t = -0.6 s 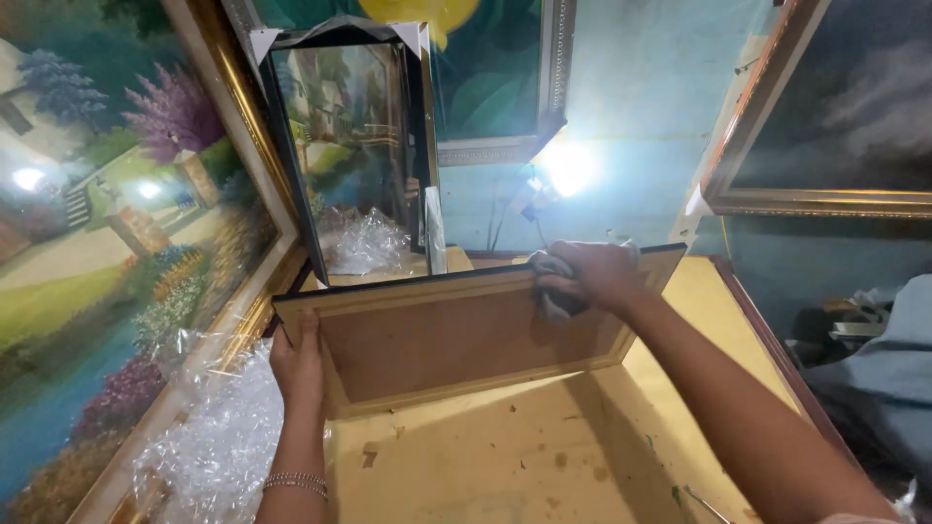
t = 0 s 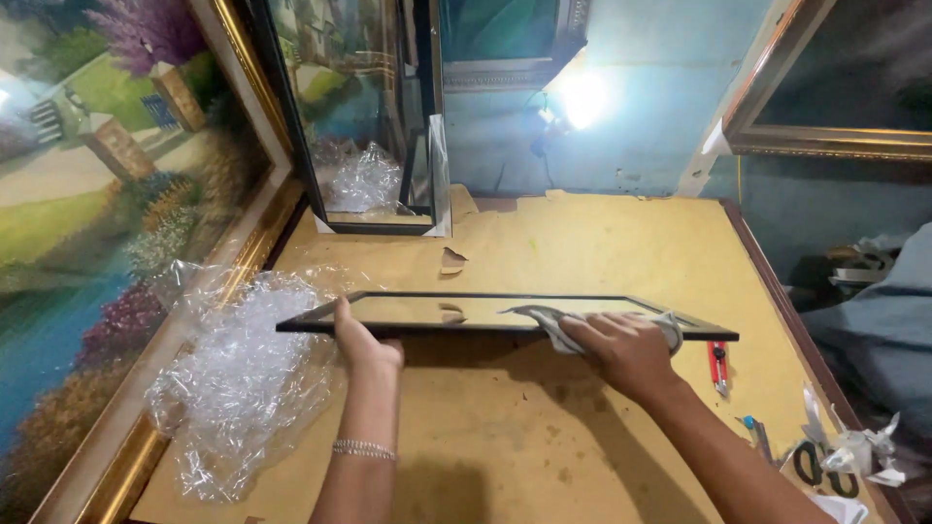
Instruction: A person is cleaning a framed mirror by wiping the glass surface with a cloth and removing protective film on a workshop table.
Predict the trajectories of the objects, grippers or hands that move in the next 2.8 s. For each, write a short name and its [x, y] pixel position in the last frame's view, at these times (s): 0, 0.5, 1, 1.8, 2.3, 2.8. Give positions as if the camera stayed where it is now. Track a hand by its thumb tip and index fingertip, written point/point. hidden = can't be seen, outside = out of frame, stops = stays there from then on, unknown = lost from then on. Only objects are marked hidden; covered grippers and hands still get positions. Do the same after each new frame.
black-framed rectangular mirror: [502, 314] [506, 347] stops
grey cleaning cloth: [604, 329] [595, 385] [461, 392] [418, 347] [557, 314] [599, 323]
left hand: [336, 283]/[334, 317] [393, 386]/[424, 405] [441, 438]/[455, 453] [364, 374]/[354, 347] [369, 372]/[362, 347] [371, 372]/[370, 349]
right hand: [580, 339]/[565, 326] [577, 417]/[559, 388] [442, 408]/[423, 387] [381, 376]/[377, 349] [509, 295]/[528, 268] [563, 293]/[566, 270]

